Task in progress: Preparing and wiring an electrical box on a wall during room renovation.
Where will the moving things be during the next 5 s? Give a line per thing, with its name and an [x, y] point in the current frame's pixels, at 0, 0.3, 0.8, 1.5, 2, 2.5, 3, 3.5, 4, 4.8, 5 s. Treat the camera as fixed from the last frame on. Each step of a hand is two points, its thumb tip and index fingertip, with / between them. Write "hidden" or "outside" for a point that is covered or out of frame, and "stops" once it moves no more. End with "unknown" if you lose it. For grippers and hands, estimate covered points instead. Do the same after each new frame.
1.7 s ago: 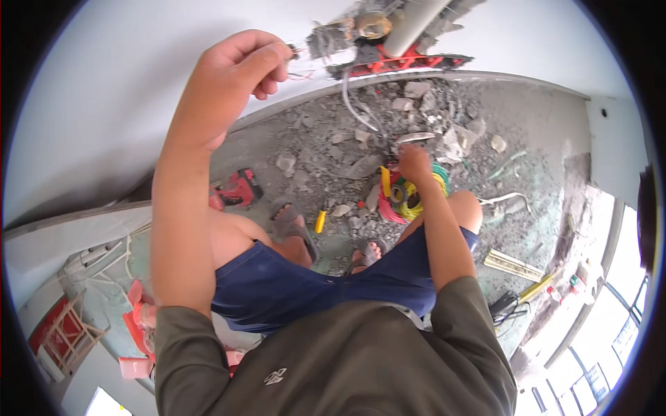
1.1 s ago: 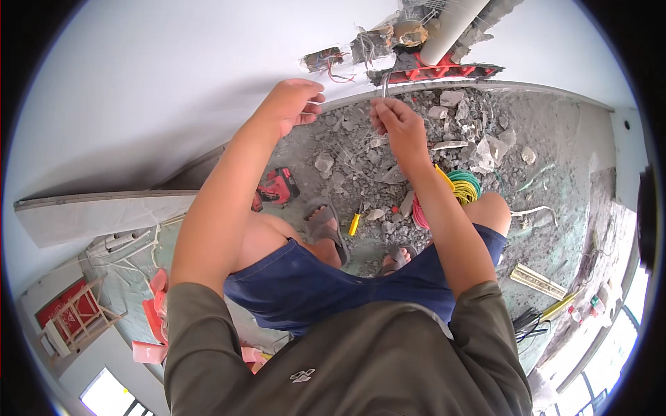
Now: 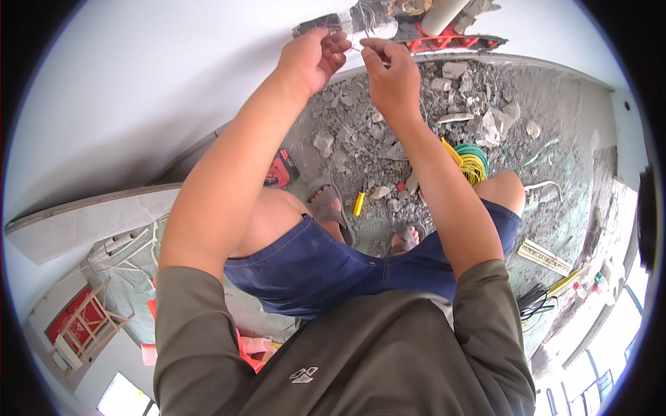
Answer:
bunch of thin electrical box wires: [351, 45] [332, 40] [335, 45] [329, 45] [312, 59] [333, 45] [332, 47] [336, 40] [331, 41] [316, 36] [317, 37]
left hand: [320, 28]/[330, 32] [314, 31]/[322, 36] [310, 32]/[318, 34] [304, 35]/[311, 42] [305, 42]/[315, 42] [304, 39]/[312, 45] [312, 38]/[318, 43] [308, 38]/[317, 40] stops
right hand: [365, 49]/[365, 44] [347, 33]/[347, 24] [341, 20]/[342, 29] [333, 22]/[335, 28] [331, 45]/[331, 42] [351, 50]/[352, 50] [348, 47]/[337, 49] [359, 31]/[352, 37] [374, 25]/[377, 21] [339, 51]/[339, 51] [336, 48]/[336, 47]

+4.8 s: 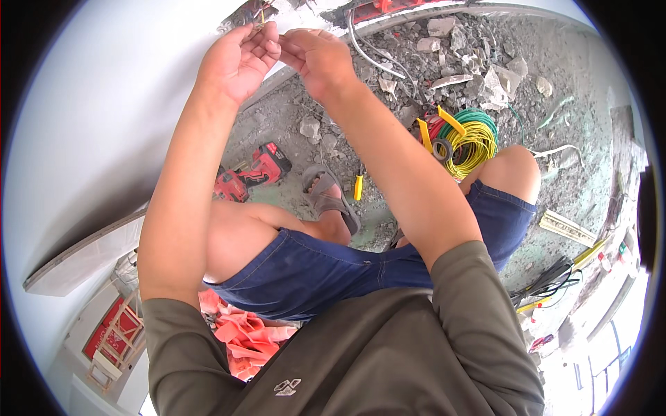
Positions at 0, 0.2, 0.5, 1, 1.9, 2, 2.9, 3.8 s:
left hand: [249, 26]/[263, 26] [251, 26]/[264, 26] [253, 28]/[264, 30] [254, 26]/[267, 25] [256, 28]/[268, 28] [257, 26]/[269, 27] [263, 25]/[269, 29] [264, 24]/[269, 25]
right hand: [291, 33]/[293, 33] [286, 31]/[287, 30] [283, 32]/[284, 38] outside outside outside [289, 30]/[294, 31] [271, 33]/[275, 22]

